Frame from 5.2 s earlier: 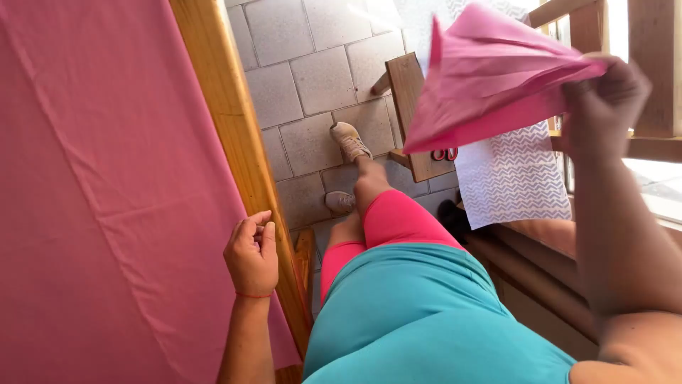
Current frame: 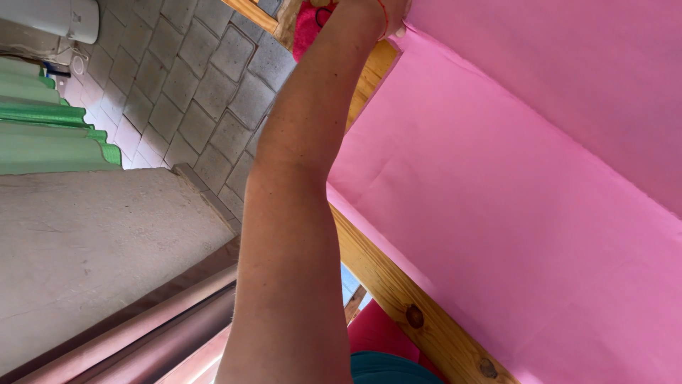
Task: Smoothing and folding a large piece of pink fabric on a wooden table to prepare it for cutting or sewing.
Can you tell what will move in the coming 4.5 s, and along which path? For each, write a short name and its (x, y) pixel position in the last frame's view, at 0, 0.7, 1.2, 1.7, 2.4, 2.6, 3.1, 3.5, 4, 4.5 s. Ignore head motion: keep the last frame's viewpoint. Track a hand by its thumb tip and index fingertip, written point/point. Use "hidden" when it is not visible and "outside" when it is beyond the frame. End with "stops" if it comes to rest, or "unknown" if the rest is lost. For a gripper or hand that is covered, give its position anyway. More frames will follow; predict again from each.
large pink fabric sheet: hidden hidden (517, 161) (512, 166) (455, 139) (448, 128) (454, 128) (441, 123) (443, 126) (442, 132)

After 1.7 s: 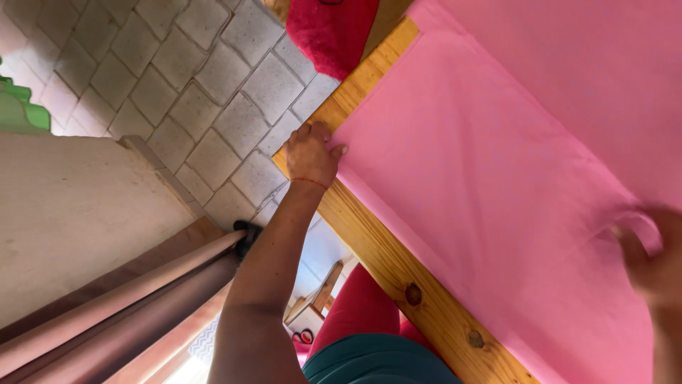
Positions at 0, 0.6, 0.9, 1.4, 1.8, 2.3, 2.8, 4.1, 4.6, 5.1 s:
large pink fabric sheet: (527, 149) (484, 119) (480, 107) (483, 108) (474, 101) (472, 105) (470, 111) (563, 211) (573, 229) (588, 233)
left hand: (343, 146)/(327, 138) (323, 150)/(324, 150) (332, 159)/(321, 158) (330, 163)/(330, 151) (321, 154)/(317, 158) (323, 158)/(313, 163) (322, 159)/(314, 162) (395, 169)/(391, 108) (388, 170)/(382, 105) (387, 171)/(382, 107)
right hand: (609, 198)/(616, 180) (457, 40)/(463, 29) (453, 32)/(455, 27) (469, 22)/(467, 21) (461, 12)/(459, 13) (448, 17)/(449, 20) (446, 20)/(452, 19) (676, 286)/outside outside outside

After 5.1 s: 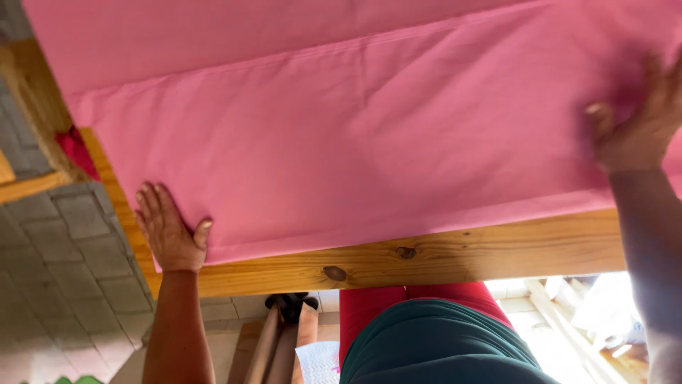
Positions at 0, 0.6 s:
large pink fabric sheet: (362, 101) (387, 88)
right hand: (594, 104)/(657, 52) (554, 140)/(597, 83)

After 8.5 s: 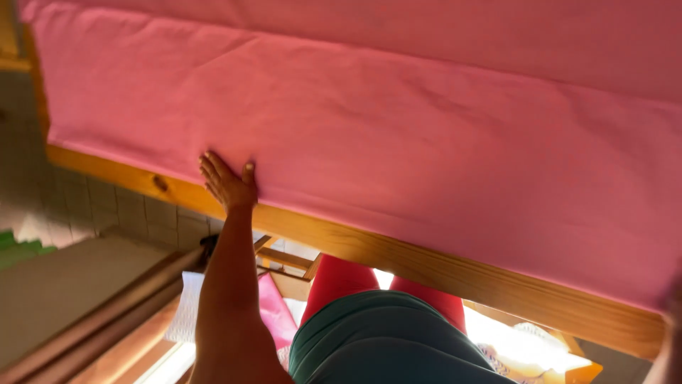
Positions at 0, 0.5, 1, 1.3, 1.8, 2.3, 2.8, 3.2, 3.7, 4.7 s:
large pink fabric sheet: (373, 112) (333, 83) (240, 69) (233, 61) (225, 43) (184, 33) (174, 47) (213, 70) (205, 68) (201, 73)
left hand: (252, 158)/(206, 151) (309, 160)/(276, 113) (185, 120)/(129, 93) (153, 123)/(107, 106) (205, 67)/(163, 14) (157, 58)/(99, 8) (104, 27)/outside (166, 139)/(143, 93) (119, 146)/(84, 110) (117, 232)/(155, 216)

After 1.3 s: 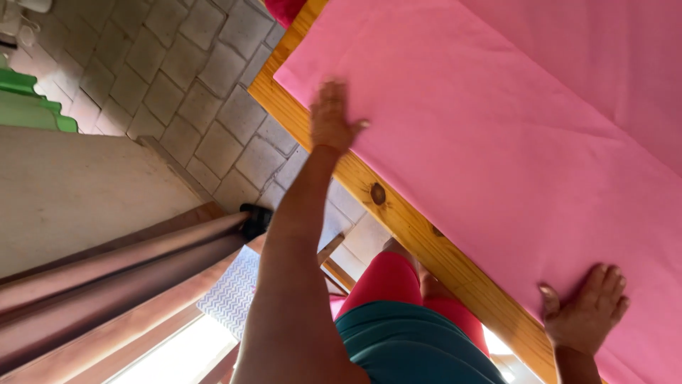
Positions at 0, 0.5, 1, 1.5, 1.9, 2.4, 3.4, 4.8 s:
large pink fabric sheet: (522, 133) (513, 114) (484, 91) (477, 106) (492, 142) (473, 119) (506, 79) (506, 79)
small pink fabric piece: (336, 306) (336, 306) (336, 306) (336, 306) (336, 306) (336, 306) (336, 306) (273, 371)
left hand: (370, 122)/(342, 83) (467, 110)/(473, 48) (423, 72)/(415, 3) (390, 13)/outside (384, 149)/(390, 96) (329, 126)/(316, 73) (271, 204)/(318, 209) (297, 226)/(318, 247)
right hand: (543, 288)/(606, 269) (475, 211)/(531, 184) (466, 187)/(525, 182) (464, 183)/(520, 176) (415, 193)/(475, 175) (489, 257)/(549, 274) (279, 281)/(281, 286) (253, 303)/(246, 304)

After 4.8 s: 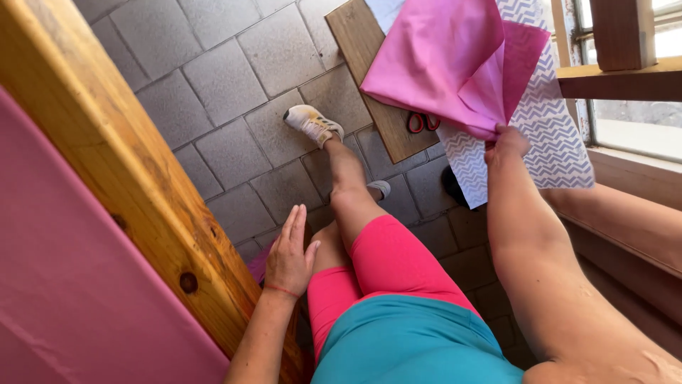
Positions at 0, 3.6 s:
small pink fabric piece: (453, 62) outside
left hand: (318, 242)/(304, 206) (248, 380)/(259, 378)

